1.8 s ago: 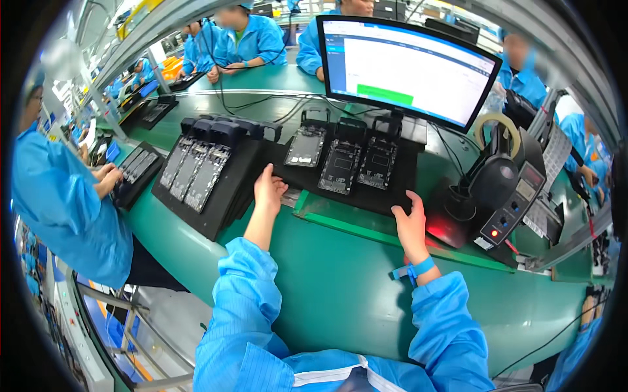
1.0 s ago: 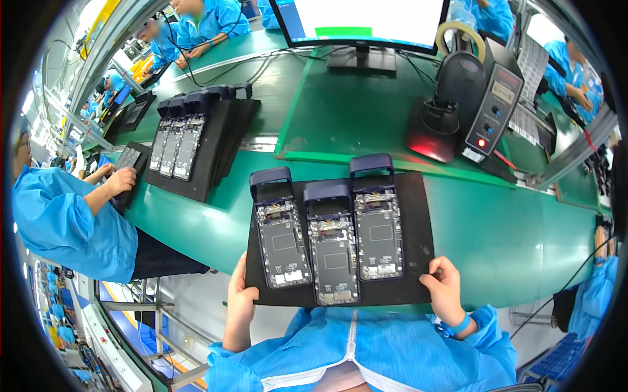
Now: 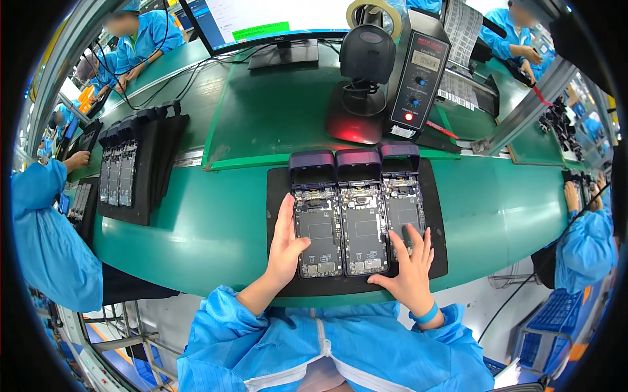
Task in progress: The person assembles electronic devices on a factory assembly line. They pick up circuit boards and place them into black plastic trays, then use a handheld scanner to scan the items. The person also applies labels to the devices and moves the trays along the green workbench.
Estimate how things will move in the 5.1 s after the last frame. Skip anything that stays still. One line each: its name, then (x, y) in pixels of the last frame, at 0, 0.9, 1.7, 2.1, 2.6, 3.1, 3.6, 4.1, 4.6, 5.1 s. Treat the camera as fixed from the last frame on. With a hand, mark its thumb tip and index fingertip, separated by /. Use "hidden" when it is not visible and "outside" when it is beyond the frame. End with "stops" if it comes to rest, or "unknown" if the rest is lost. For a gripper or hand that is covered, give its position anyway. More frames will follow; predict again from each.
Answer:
open dark blue device with circuit board: (317, 218) (321, 220) (317, 218) (276, 222) (280, 216) (289, 199) (299, 183) (299, 213) (286, 213) (288, 221)
small white barcode label: hidden hidden hidden hidden (395, 123) (420, 122) (348, 194) (312, 220) (280, 215) (285, 157)
left hand: (306, 242)/(288, 196) (298, 229)/(292, 194) (317, 239)/(313, 214) (271, 238)/(293, 214) (279, 231)/(297, 204) unknown
right hand: (370, 281)/(393, 235) (442, 221)/(446, 210) (419, 242)/(429, 211) (479, 129)/(471, 129) (415, 108)/(405, 124) (436, 100)/(429, 117) (328, 229)/(348, 181) (302, 236)/(322, 211) (351, 153)/(354, 136) (460, 106)/(456, 108)

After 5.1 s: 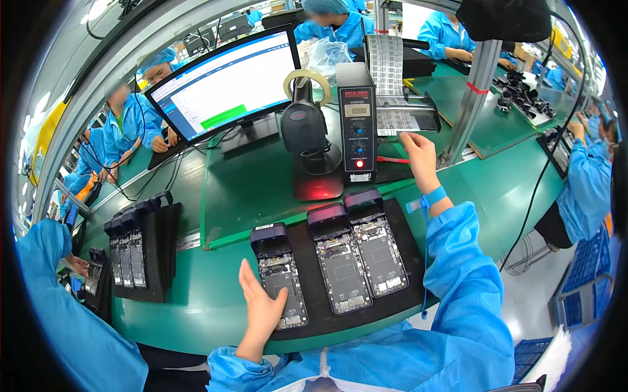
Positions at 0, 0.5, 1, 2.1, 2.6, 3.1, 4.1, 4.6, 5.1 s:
open dark blue device with circuit board: (339, 262) (340, 265) (310, 248) (292, 249) (290, 250) (321, 267) (298, 240) stops
open dark blue device with circuit board: (377, 245) (377, 245) (377, 245) (377, 245) (377, 242) (377, 241) (271, 276) (261, 182) (255, 212)
small white barcode label: hidden (387, 133) (319, 158) (309, 243) (307, 246) (314, 210) (301, 217) stops
small white barcode label: hidden hidden hidden hidden hidden hidden (404, 133) (349, 162) (331, 215)
left hand: (281, 290)/(245, 260) (324, 271)/(316, 255) (316, 257)/(322, 241) (314, 257)/(307, 232) (311, 261)/(300, 240) (328, 276)/(304, 248) (277, 288)/(279, 273) (272, 178)/(279, 174) (283, 219)/(277, 206)
right hand: (403, 135)/(402, 137) (393, 131)/(390, 139) (328, 167)/(322, 169) (300, 261)/(307, 238) (299, 242)/(322, 216) (372, 283)/(376, 247) (413, 129)/(408, 138) (357, 142)/(358, 162) (326, 232)/(334, 208)

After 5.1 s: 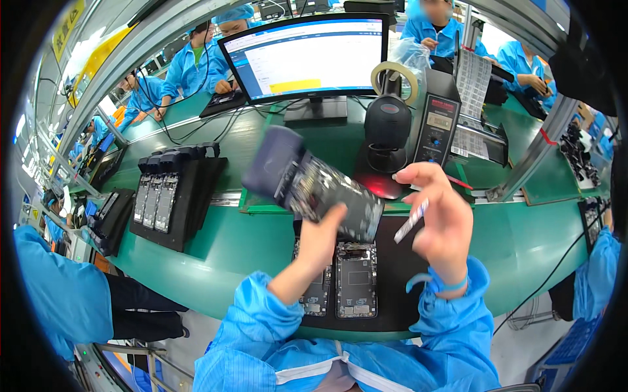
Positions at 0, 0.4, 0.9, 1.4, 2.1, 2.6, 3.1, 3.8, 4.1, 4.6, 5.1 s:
black foam tray: (371, 276) (371, 276) (371, 276) (371, 276) (371, 276) (371, 276) (371, 276) (371, 276) (409, 285) (535, 240) (524, 157)
open dark blue device with circuit board: (314, 276) (314, 276) (314, 276) (314, 276) (314, 276) (314, 276) (326, 230) (329, 272) (391, 268) (535, 204) hidden
open dark blue device with circuit board: (356, 269) (356, 269) (356, 269) (356, 269) (356, 269) (356, 269) (356, 269) (369, 273) (422, 287) (546, 235) hidden
open dark blue device with circuit board: (316, 191) (335, 254) (345, 264) (328, 269) (429, 271) (429, 273) (412, 271) (410, 273) (446, 297) (549, 264) hidden
small white barcode label: (312, 208) (312, 208) (312, 208) (312, 208) (312, 208) (312, 208) (315, 211) (335, 207) (415, 204) hidden hidden
small white barcode label: (355, 208) (355, 208) (355, 208) (355, 208) (355, 208) (355, 208) (355, 208) (377, 212) (445, 227) hidden hidden
small white barcode label: (411, 221) (365, 277) (366, 284) (297, 259) (432, 218) (432, 219) (414, 217) (415, 216) (472, 246) hidden hidden
left hand: (342, 206)/(338, 191) (354, 256)/(351, 222) (359, 266)/(350, 224) (355, 302)/(356, 272) (308, 292)/(293, 264) (307, 295)/(293, 265) (306, 298)/(296, 266) (299, 278)/(306, 247) (348, 260)/(365, 234) (502, 194)/(510, 197) (481, 263)/(492, 254)
right hand: (403, 238)/(414, 215) (356, 302)/(368, 265) (348, 303)/(376, 270) (370, 299)/(369, 269) (439, 290)/(446, 272) (437, 294)/(446, 273) (417, 295)/(433, 272) (438, 289)/(436, 278) (461, 321)/(470, 302) (543, 293)/(550, 285) (532, 172)/(524, 180)

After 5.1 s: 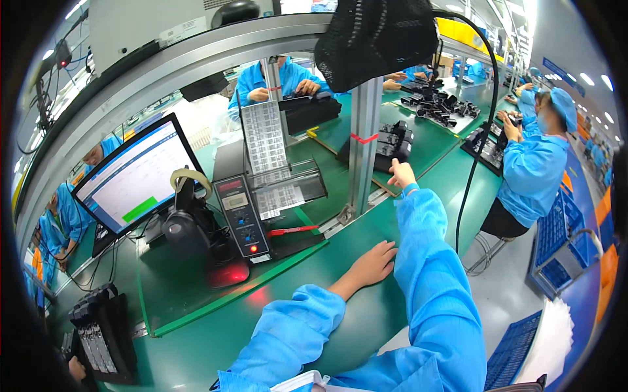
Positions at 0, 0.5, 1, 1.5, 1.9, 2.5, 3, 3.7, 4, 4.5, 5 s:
black foam tray: (103, 348) (103, 348) (111, 356) (141, 377) outside (286, 349) (281, 348) (280, 349) (283, 349) (285, 350) (298, 341)
open dark blue device with circuit board: (88, 354) (88, 354) (88, 354) (106, 371) (145, 386) (250, 352) (248, 353) (244, 356) (244, 355) (244, 355) (265, 345)
open dark blue device with circuit board: (97, 353) (97, 353) (97, 353) (119, 372) (169, 387) (286, 334) (286, 336) (279, 340) (280, 341) (278, 340) (293, 332)
open dark blue device with circuit board: (107, 351) (107, 351) (107, 351) (134, 373) (196, 382) (326, 307) (327, 309) (319, 315) (318, 316) (315, 318) (324, 306)
stack of black foam trays: hidden hidden (133, 345) (133, 345) (133, 345) (117, 356) (116, 351) (126, 352) stops
open dark blue device with circuit board: hidden hidden hidden hidden (87, 360) (90, 350) (87, 340) (96, 343) (100, 346) stops
open dark blue device with circuit board: hidden hidden hidden hidden (96, 355) (101, 346) (97, 339) (107, 341) (112, 344) stops
open dark blue device with circuit board: hidden hidden hidden hidden (107, 347) (113, 341) (110, 338) (122, 338) (129, 340) stops
left hand: (392, 264)/(396, 250) (298, 328)/(297, 314) (119, 389)/(121, 387) outside outside (122, 379)/(125, 375) (120, 374)/(121, 367) (140, 372)/(137, 366) (147, 377)/(146, 369) (224, 387)/(202, 372) (277, 377)/(254, 354)
right hand: (392, 159)/(389, 170) (341, 264)/(358, 276) (251, 365)/(264, 369) (242, 368)/(247, 373) (227, 365)/(219, 360) (350, 295)/(338, 287) (355, 294)/(342, 287) (353, 296)/(338, 286) (353, 295)/(345, 267) (353, 295)/(345, 269) (345, 284)/(341, 263)

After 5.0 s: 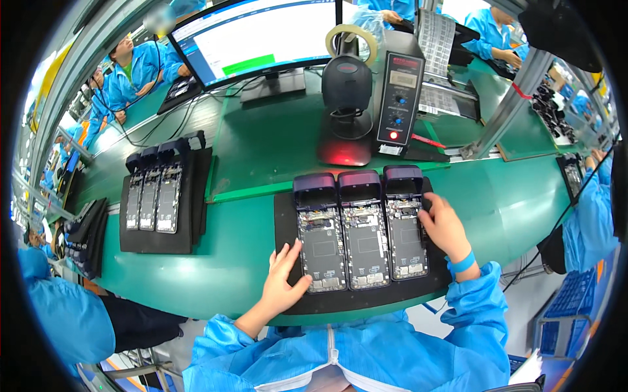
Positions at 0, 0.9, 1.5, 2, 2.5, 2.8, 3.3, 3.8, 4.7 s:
open dark blue device with circuit board: (320, 237) (320, 237) (297, 249) (288, 160) (268, 167) (295, 208) (308, 220) (302, 251) (304, 249)
small white barcode label: hidden hidden (425, 110) (377, 130) (388, 162) (326, 215) (326, 221) (291, 188) (288, 191)
left hand: (308, 279)/(299, 244) (304, 262)/(291, 225) (309, 270)/(320, 241) (292, 160)/(307, 149) (286, 173)/(282, 155) (303, 226)/(304, 211) (310, 234)/(303, 210) (305, 255)/(275, 220) (362, 255)/(366, 239)
right hand: (423, 216)/(429, 194) (434, 194)/(441, 178) (439, 105)/(435, 116) (382, 119)/(380, 129) (374, 178)/(386, 148) (315, 232)/(324, 201) (323, 219)/(346, 185) (461, 119)/(451, 125) (367, 127)/(362, 141)

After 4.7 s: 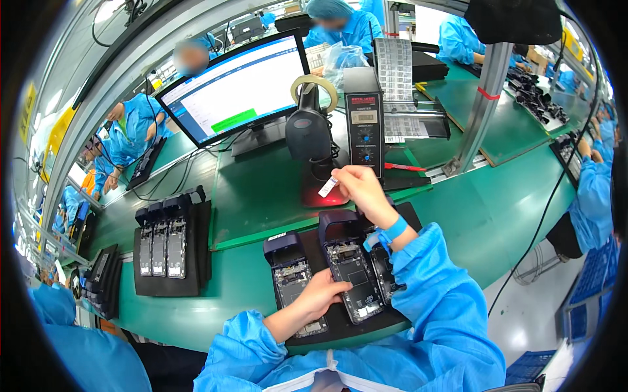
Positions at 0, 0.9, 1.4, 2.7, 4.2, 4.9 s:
open dark blue device with circuit board: (350, 269) (267, 207) (304, 245) (331, 283) stops
open dark blue device with circuit board: (385, 265) (385, 265) (385, 265) (361, 262) (295, 266) (262, 177)
small white barcode label: (328, 186) (383, 180) (322, 241) (316, 226) stops
small white barcode label: hidden hidden hidden (397, 139) (333, 179) (370, 180)
left hand: (351, 287)/(354, 271) (287, 214)/(287, 204) (327, 268)/(326, 262) (372, 286)/(374, 271) (309, 287)/(316, 269) (283, 174)/(290, 168)
right hand: (335, 171)/(333, 184) (359, 199)/(377, 171) (305, 256)/(313, 236) (399, 143)/(403, 156) (344, 174)/(341, 178) (375, 156)/(372, 177)

